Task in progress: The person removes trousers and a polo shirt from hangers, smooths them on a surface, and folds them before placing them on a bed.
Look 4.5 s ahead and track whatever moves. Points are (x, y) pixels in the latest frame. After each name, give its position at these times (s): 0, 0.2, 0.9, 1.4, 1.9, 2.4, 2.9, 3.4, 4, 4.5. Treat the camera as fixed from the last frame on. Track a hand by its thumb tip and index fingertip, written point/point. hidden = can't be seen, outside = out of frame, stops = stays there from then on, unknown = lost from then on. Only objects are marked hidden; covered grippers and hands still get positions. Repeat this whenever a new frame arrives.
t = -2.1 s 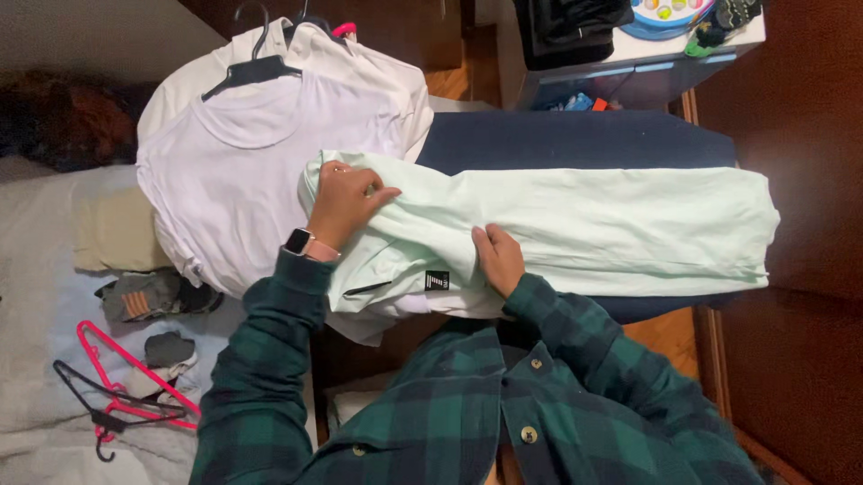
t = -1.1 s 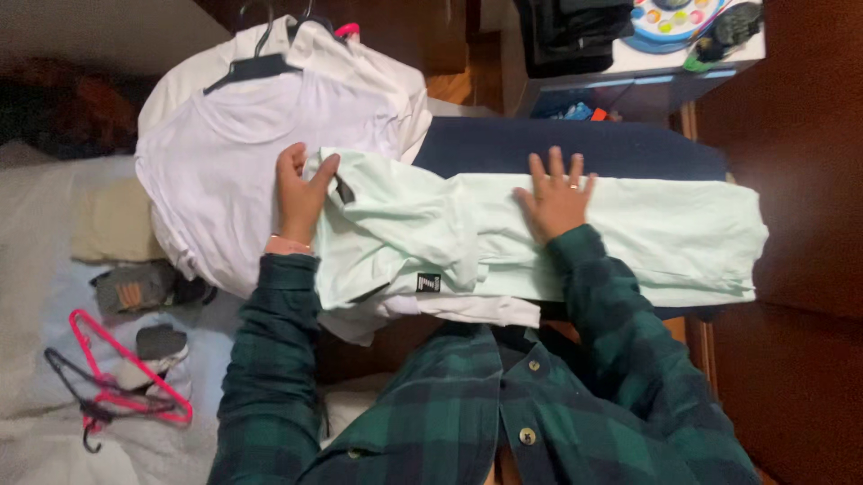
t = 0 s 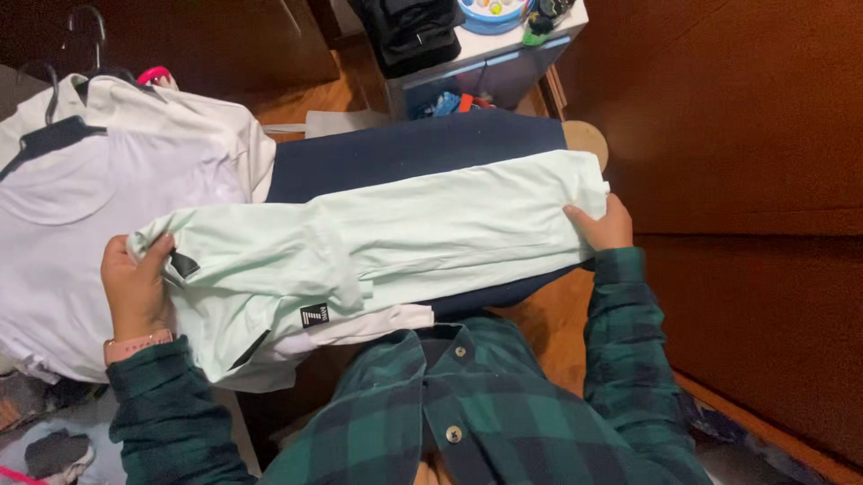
mint green polo shirt: (378, 245) (383, 246) (467, 207) (409, 213) (409, 216) (408, 223) (420, 215) (399, 215) (386, 222) (392, 220)
left hand: (169, 237)/(147, 242) (169, 234)/(146, 240) (396, 232)/(357, 193) (421, 209)/(422, 217) (454, 229)/(421, 191) (503, 241)/(456, 188) (415, 211)/(437, 175) (403, 224)/(405, 203) (355, 235)/(345, 221) (335, 166)/(331, 172)
right hand: (569, 208)/(589, 204) (591, 214)/(594, 201) (665, 170)/(664, 135) (447, 236)/(443, 196) (509, 191)/(529, 158) (538, 226)/(543, 214) (507, 257)/(511, 228) (425, 265)/(405, 204) (398, 212)/(399, 160) (426, 141)/(442, 158)

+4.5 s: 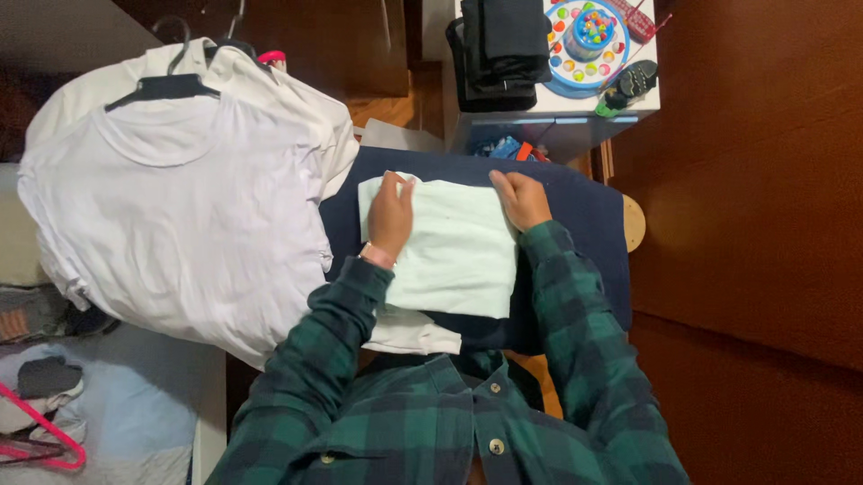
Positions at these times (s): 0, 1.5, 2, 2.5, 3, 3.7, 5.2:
mint green polo shirt: (442, 242) (444, 246) (445, 238) (447, 242) (454, 217) (478, 229) (478, 229)
left hand: (408, 180)/(401, 184) (401, 308)/(409, 288) (463, 275)/(470, 225) (436, 237)/(400, 199) (410, 204)/(443, 195) (413, 247)/(406, 243) (425, 174)/(417, 173)
right hand: (493, 179)/(502, 198) (513, 319)/(518, 321) (463, 263)/(486, 228) (502, 257)/(526, 240) (479, 275)/(480, 225) (519, 294)/(535, 277) (432, 307)/(417, 268)

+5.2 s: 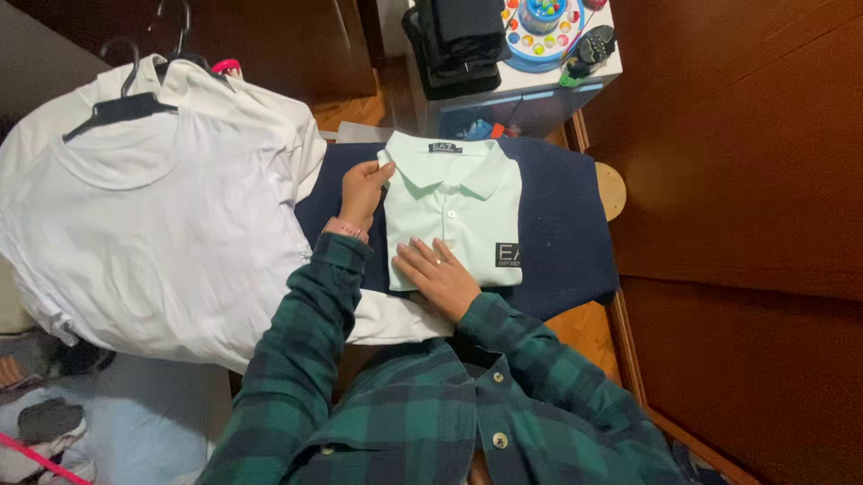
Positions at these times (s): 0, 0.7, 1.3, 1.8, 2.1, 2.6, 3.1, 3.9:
mint green polo shirt: (452, 213) (447, 211) (449, 217) (449, 218) (450, 224) (383, 221) (259, 219) outside
left hand: (392, 165)/(385, 166) (422, 195)/(399, 169) (409, 228)/(396, 232) (433, 231)/(425, 224) (427, 238)/(421, 225) (342, 248)/(341, 232) (195, 254)/(208, 240) outside
right hand: (416, 295)/(395, 259) (469, 231)/(478, 204) (511, 178)/(517, 176) (496, 226)/(490, 221) (492, 229)/(487, 222) (449, 226)/(445, 213) (341, 213)/(338, 200) outside/(13, 235)

